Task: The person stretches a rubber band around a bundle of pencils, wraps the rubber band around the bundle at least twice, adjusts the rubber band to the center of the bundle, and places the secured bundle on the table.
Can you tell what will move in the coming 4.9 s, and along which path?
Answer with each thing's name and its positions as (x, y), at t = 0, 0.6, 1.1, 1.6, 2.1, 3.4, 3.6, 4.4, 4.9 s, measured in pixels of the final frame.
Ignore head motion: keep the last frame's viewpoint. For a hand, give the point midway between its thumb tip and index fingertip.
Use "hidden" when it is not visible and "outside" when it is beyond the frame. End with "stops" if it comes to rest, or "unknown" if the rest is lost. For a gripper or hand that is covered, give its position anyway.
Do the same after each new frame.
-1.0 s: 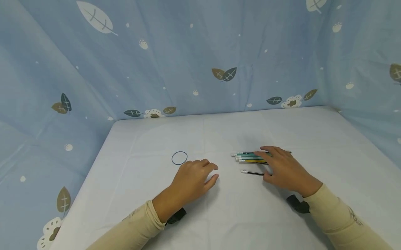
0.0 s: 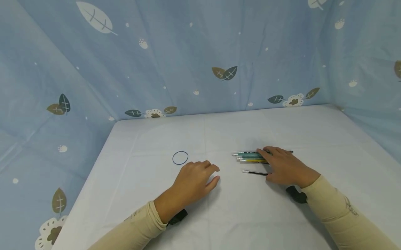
bundle of pencils: (260, 158) (262, 160) (262, 162) (263, 164) (266, 166) (270, 161) (267, 160) (244, 161) (245, 165)
left hand: (217, 176) (218, 178) (218, 178) (218, 178) (218, 178) (218, 176) (220, 166) (218, 143) (219, 147)
right hand: (263, 163) (263, 163) (262, 165) (265, 167) (267, 167) (264, 162) (260, 160) (239, 159) (238, 162)

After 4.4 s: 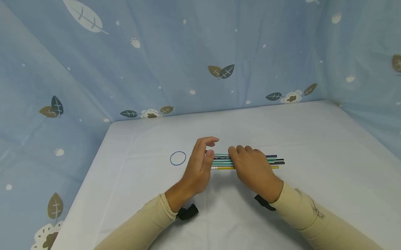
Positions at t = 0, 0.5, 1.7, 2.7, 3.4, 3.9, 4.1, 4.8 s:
bundle of pencils: (242, 162) (243, 166) (244, 166) (236, 158) (235, 156) (237, 156) (236, 156) (235, 159)
left hand: (215, 145) (216, 149) (217, 155) (211, 149) (209, 147) (215, 148) (220, 155) (215, 159)

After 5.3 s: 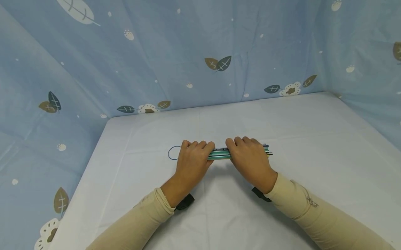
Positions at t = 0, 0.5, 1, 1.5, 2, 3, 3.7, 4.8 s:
left hand: (212, 153) (212, 154) (218, 154) (215, 155) (211, 161) (214, 159) (200, 143) (174, 151)

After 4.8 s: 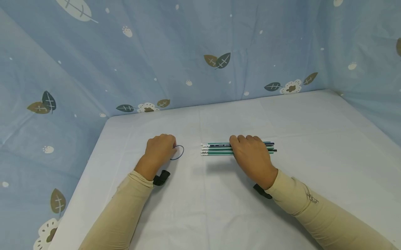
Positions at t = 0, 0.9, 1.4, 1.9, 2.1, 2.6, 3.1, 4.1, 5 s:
bundle of pencils: (236, 149) (236, 149) (235, 149) (238, 146) (239, 145) (242, 143) (244, 140) stops
blue rubber band: (177, 152) (183, 152) (203, 147) (206, 141) (209, 143) (213, 142) (217, 144) stops
left hand: (173, 150) (180, 147) (194, 144) (198, 141) (200, 143) (206, 149) (214, 156) (214, 157) (217, 155)
right hand: (239, 147) (238, 147) (238, 148) (241, 145) (241, 145) (243, 142) (245, 140) stops

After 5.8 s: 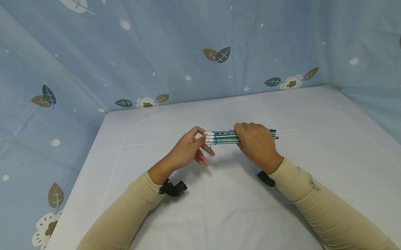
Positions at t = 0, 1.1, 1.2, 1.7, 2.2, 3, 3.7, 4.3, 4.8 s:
blue rubber band: (212, 140) (209, 148) (210, 148) (211, 142) (213, 141) (215, 134) (214, 138) (216, 137) (217, 141)
left hand: (206, 138) (203, 141) (204, 142) (206, 139) (211, 142) (208, 135) (213, 138) (215, 136) (222, 142)

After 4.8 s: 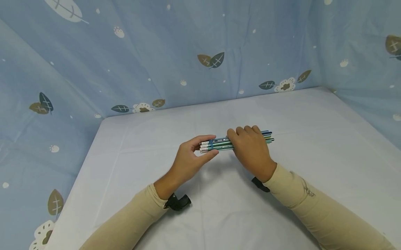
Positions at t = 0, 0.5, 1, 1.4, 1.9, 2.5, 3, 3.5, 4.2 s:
bundle of pencils: (236, 142) (235, 143) (234, 143) (231, 147) stops
blue rubber band: (211, 144) (211, 147) (212, 146) (211, 150) (213, 153) (214, 151) (215, 152) (215, 155) (216, 152)
left hand: (216, 145) (214, 147) (211, 150) (214, 153) (216, 155) (213, 154) (215, 155) (217, 157) (214, 152)
right hand: (233, 140) (232, 141) (231, 143) (229, 146) (229, 149) stops

